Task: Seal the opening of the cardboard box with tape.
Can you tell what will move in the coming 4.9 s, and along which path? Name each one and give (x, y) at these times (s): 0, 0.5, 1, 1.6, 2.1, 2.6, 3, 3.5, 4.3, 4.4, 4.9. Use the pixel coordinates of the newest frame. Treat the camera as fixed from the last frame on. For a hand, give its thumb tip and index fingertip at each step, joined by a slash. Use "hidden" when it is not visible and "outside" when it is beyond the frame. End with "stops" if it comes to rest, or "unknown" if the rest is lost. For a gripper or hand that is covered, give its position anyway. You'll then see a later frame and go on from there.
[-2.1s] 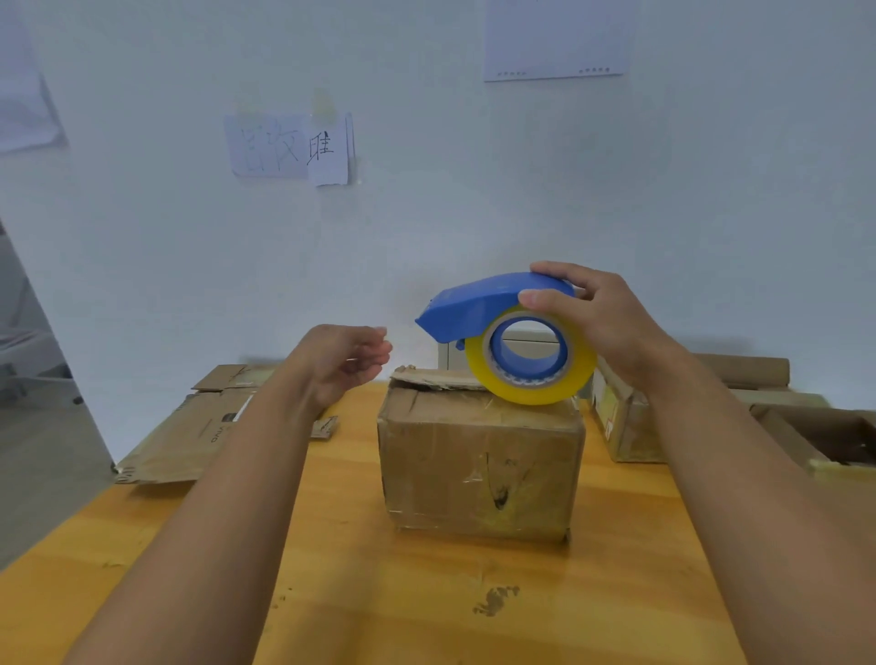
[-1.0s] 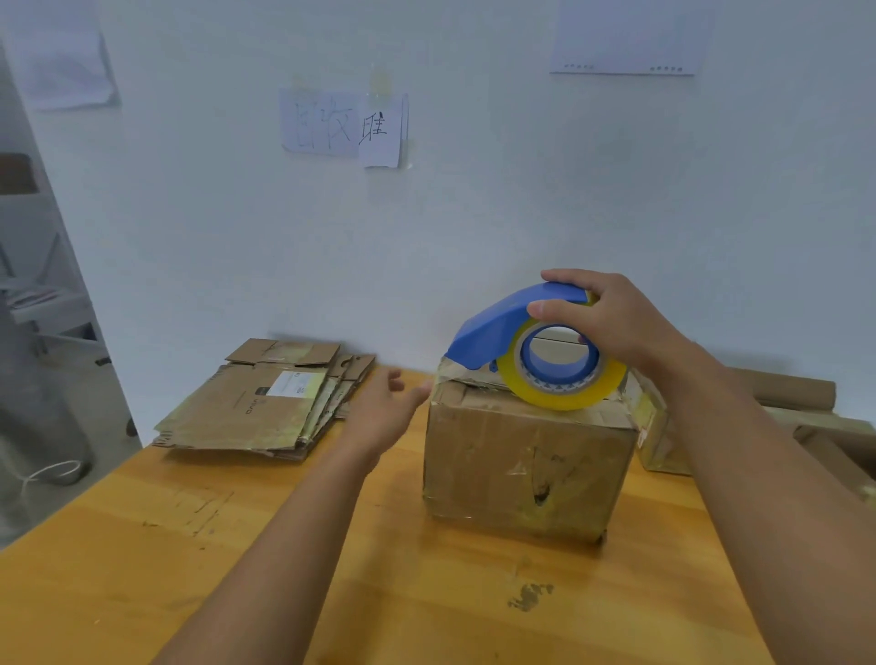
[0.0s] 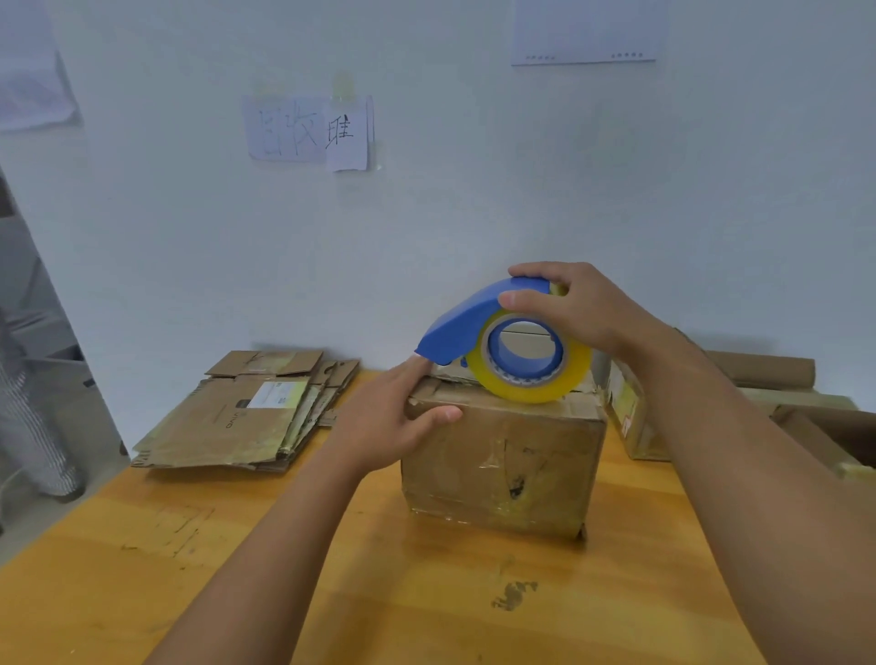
blue tape dispenser with yellowish tape roll: (512, 337) (579, 338) (567, 341) (554, 343) (571, 345) (600, 350) (592, 348) (597, 347) (639, 376) (638, 375) (682, 395)
left hand: (466, 404)/(453, 352) (464, 402)/(456, 356) (474, 413)/(470, 368) (486, 410)/(478, 372) (486, 407)/(486, 360) (489, 406)/(494, 358) (511, 424)/(507, 370) (530, 426)/(515, 369) (546, 431)/(534, 374) (553, 432)/(539, 371) (540, 426)/(537, 368)
right hand: (503, 293)/(506, 271) (577, 289)/(568, 270) (555, 292)/(552, 272) (535, 289)/(545, 271) (556, 291)/(559, 273) (589, 293)/(586, 281) (575, 292)/(579, 281) (578, 293)/(586, 291) (640, 316)/(635, 300) (639, 315)/(635, 300) (711, 346)/(685, 317)

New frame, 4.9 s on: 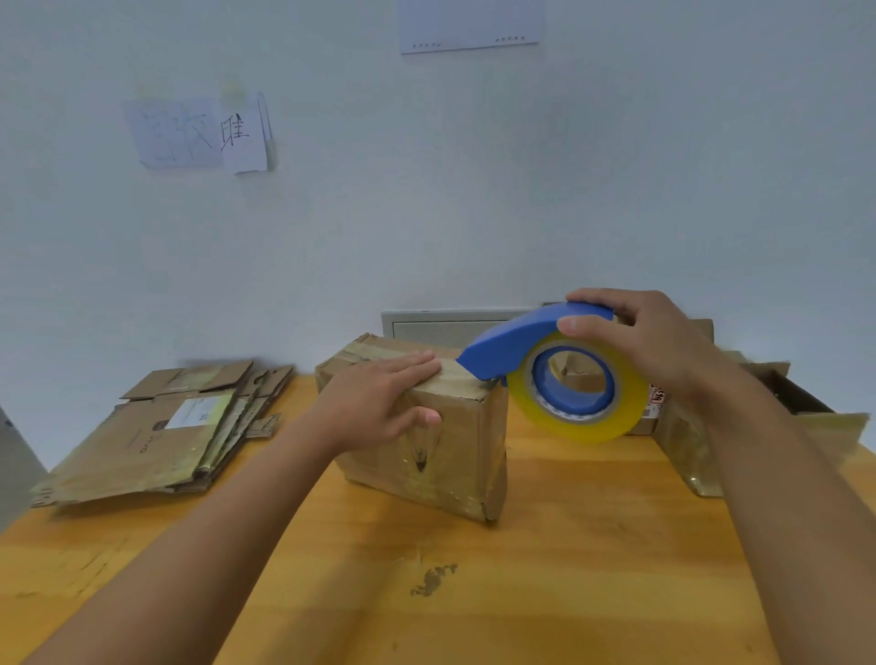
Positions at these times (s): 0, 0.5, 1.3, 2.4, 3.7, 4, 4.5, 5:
blue tape dispenser with yellowish tape roll: (557, 367) (565, 398) (588, 456) (579, 467) (547, 473) stops
closed brown cardboard box: (418, 431) (420, 422) (431, 432) (416, 428) (438, 419) (446, 419) (439, 419) (434, 417)
left hand: (438, 413)/(440, 355) (494, 424)/(471, 354) (477, 419)/(478, 361) (474, 393)/(455, 382) (437, 404)/(450, 362) (454, 398)/(456, 362) (454, 402)/(452, 358) (427, 397)/(437, 360)
right hand: (571, 319)/(561, 292) (584, 370)/(587, 334) (617, 448)/(621, 394) (573, 439)/(615, 408) (543, 448)/(581, 420) (543, 449)/(584, 422) (545, 451)/(584, 422) (543, 443)/(583, 413)

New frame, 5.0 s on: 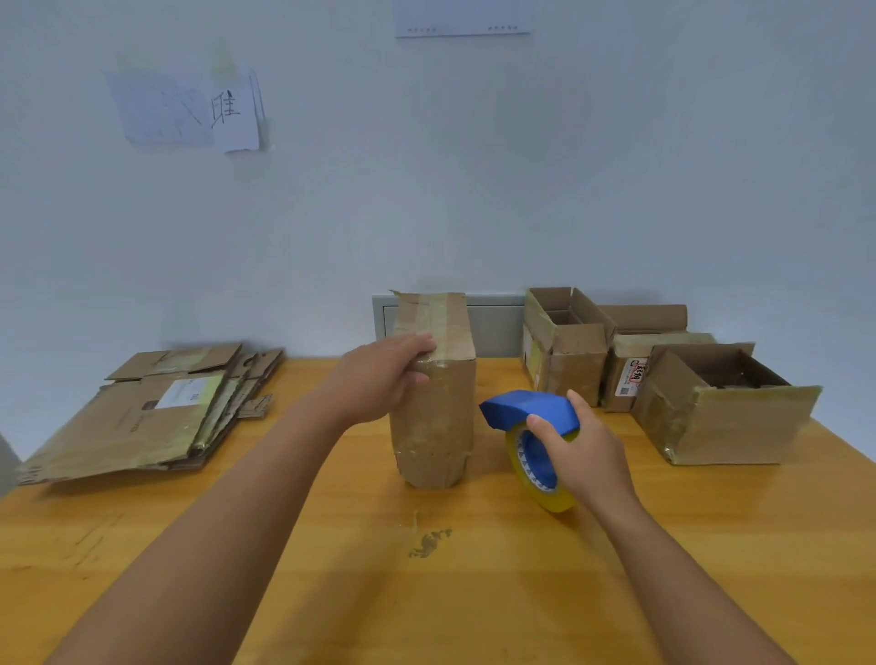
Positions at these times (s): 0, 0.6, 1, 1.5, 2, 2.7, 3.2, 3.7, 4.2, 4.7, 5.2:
blue tape dispenser with yellowish tape roll: (537, 443) (554, 338) (515, 350) (506, 341) (486, 340) (534, 348) (539, 363) (529, 365) (563, 357) (574, 379) (588, 413)
left hand: (425, 371)/(434, 337) (441, 356)/(434, 326) (413, 307)/(441, 344) (418, 320)/(436, 336) (391, 343)/(403, 342) (381, 347)/(381, 356) (378, 340)/(364, 355) (437, 397)/(436, 354) (435, 385)/(432, 353) (453, 383)/(466, 351) (445, 381)/(451, 347)
right hand: (533, 414)/(569, 388) (599, 301)/(589, 275) (560, 319)/(542, 290) (543, 308)/(532, 272) (515, 317)/(506, 272) (554, 311)/(535, 283) (558, 328)/(543, 301) (552, 331)/(536, 304) (582, 329)/(567, 297) (570, 332)/(558, 321) (568, 369)/(566, 376)

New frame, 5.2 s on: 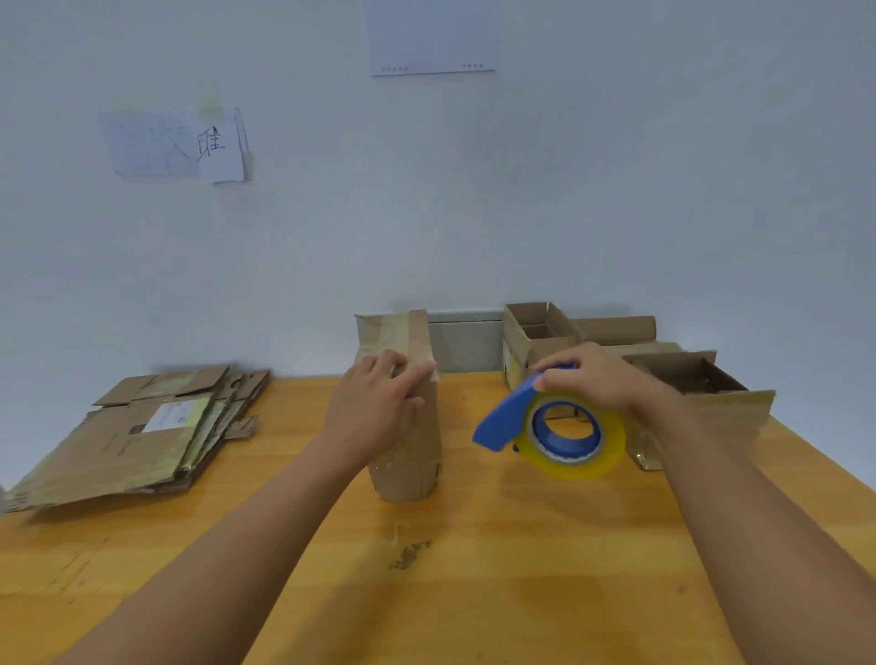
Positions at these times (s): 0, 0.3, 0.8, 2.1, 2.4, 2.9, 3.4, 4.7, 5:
blue tape dispenser with yellowish tape roll: (554, 422) (530, 400) (502, 424) (492, 425) (493, 425) (495, 424) (495, 425) (506, 426) (507, 416)
closed brown cardboard box: (401, 404) (399, 405) (399, 402) (400, 403) (396, 404) (404, 402) (410, 400) (409, 395) (371, 381)
left hand: (421, 396)/(427, 363) (446, 358)/(436, 370) (435, 377)/(425, 374) (429, 378)/(420, 364) (437, 382)/(417, 365) (448, 382)/(431, 365) (430, 378)/(431, 362) (413, 384)/(419, 366) (432, 392)/(416, 380)
right hand: (534, 381)/(534, 388) (527, 366)/(539, 350) (496, 406)/(523, 384) (488, 422)/(524, 403) (488, 424)/(524, 404) (488, 424)/(525, 404) (488, 426)/(525, 404) (495, 423)/(531, 404) (513, 411)/(548, 396)

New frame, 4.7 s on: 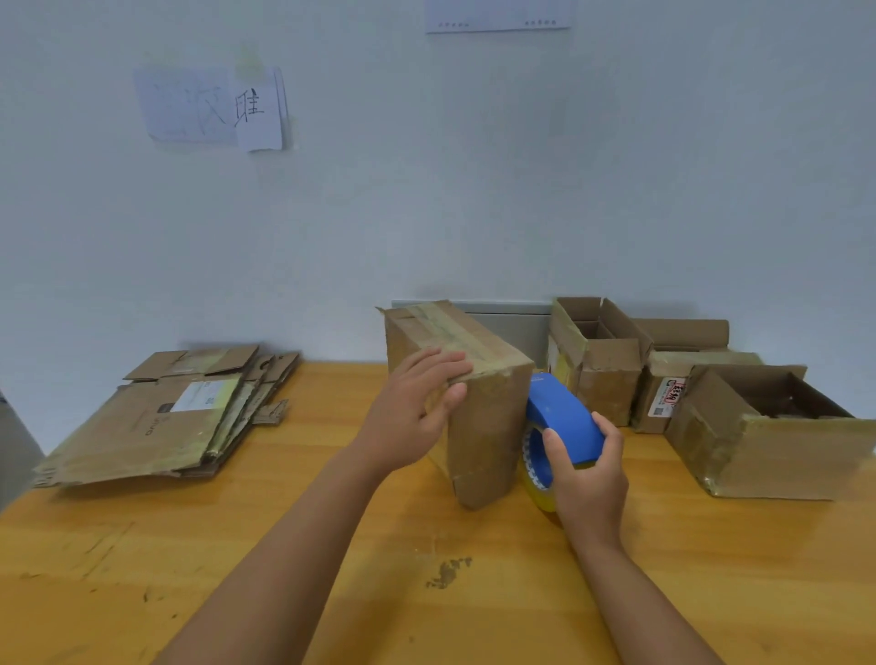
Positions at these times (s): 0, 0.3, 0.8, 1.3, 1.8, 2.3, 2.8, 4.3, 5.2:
blue tape dispenser with yellowish tape roll: (560, 437) (564, 427) (567, 431) (566, 432) (566, 432) (567, 433) (567, 434) (548, 436) (578, 352)
closed brown cardboard box: (460, 400) (418, 381) (442, 392) (444, 391) (444, 398) (413, 388) (414, 394) (432, 399) (431, 405)
left hand: (461, 386)/(468, 365) (483, 396)/(464, 380) (482, 364)/(487, 359) (487, 369)/(486, 358) (468, 380)/(464, 343) (463, 368)/(432, 346) (422, 364)/(424, 330) (425, 389)/(428, 357) (445, 360)/(438, 339)
right hand: (549, 433)/(589, 414) (573, 423)/(611, 406) (575, 426)/(612, 414) (574, 430)/(610, 414) (571, 428)/(610, 416) (574, 432)/(610, 415) (576, 434)/(612, 417) (548, 436)/(590, 410) (614, 327)/(633, 294)

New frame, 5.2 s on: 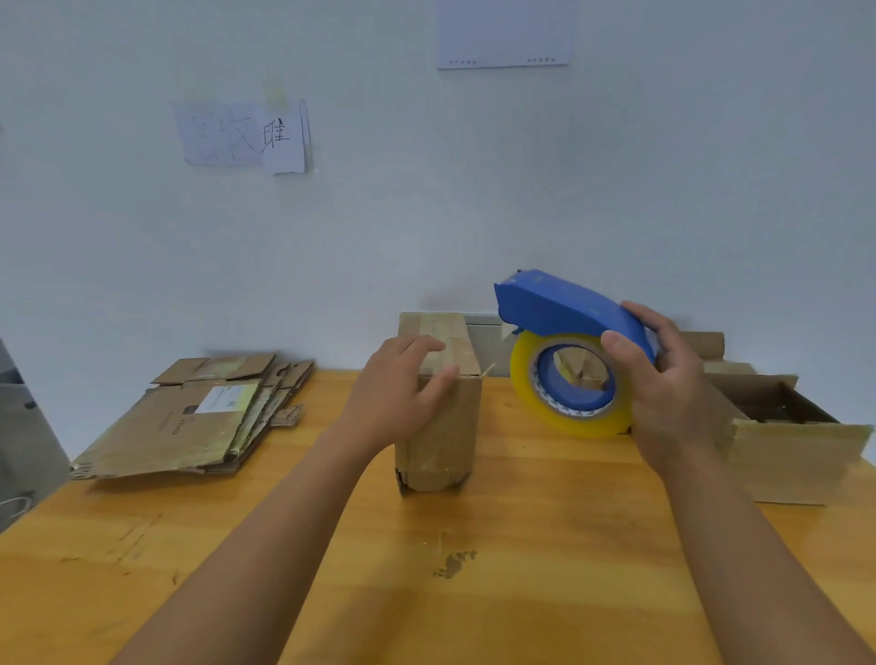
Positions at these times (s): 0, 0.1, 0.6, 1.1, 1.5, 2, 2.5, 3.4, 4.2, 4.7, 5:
blue tape dispenser with yellowish tape roll: (572, 355) (570, 339) (546, 334) (546, 354) (537, 363) (570, 372) (572, 370) (550, 397) (536, 403) (516, 410) (525, 406)
closed brown cardboard box: (439, 403) (440, 404) (440, 404) (440, 404) (440, 404) (440, 404) (440, 404) (440, 404) (429, 401) (417, 394) (415, 393)
left hand: (453, 364)/(446, 345) (445, 330)/(448, 339) (441, 320)/(448, 330) (453, 348)/(461, 355) (447, 356)/(450, 360) (372, 347)/(372, 352) (392, 342)/(384, 359) (394, 363)/(374, 349) (445, 422)/(435, 373) (447, 413)/(430, 368) (444, 407)/(431, 365)
right hand: (603, 332)/(622, 304) (623, 316)/(626, 287) (596, 310)/(583, 275) (590, 333)/(578, 292) (575, 349)/(563, 304) (592, 354)/(577, 307) (593, 338)/(574, 311) (569, 376)/(550, 350) (556, 378)/(539, 352) (537, 388)/(527, 359) (548, 389)/(537, 360)

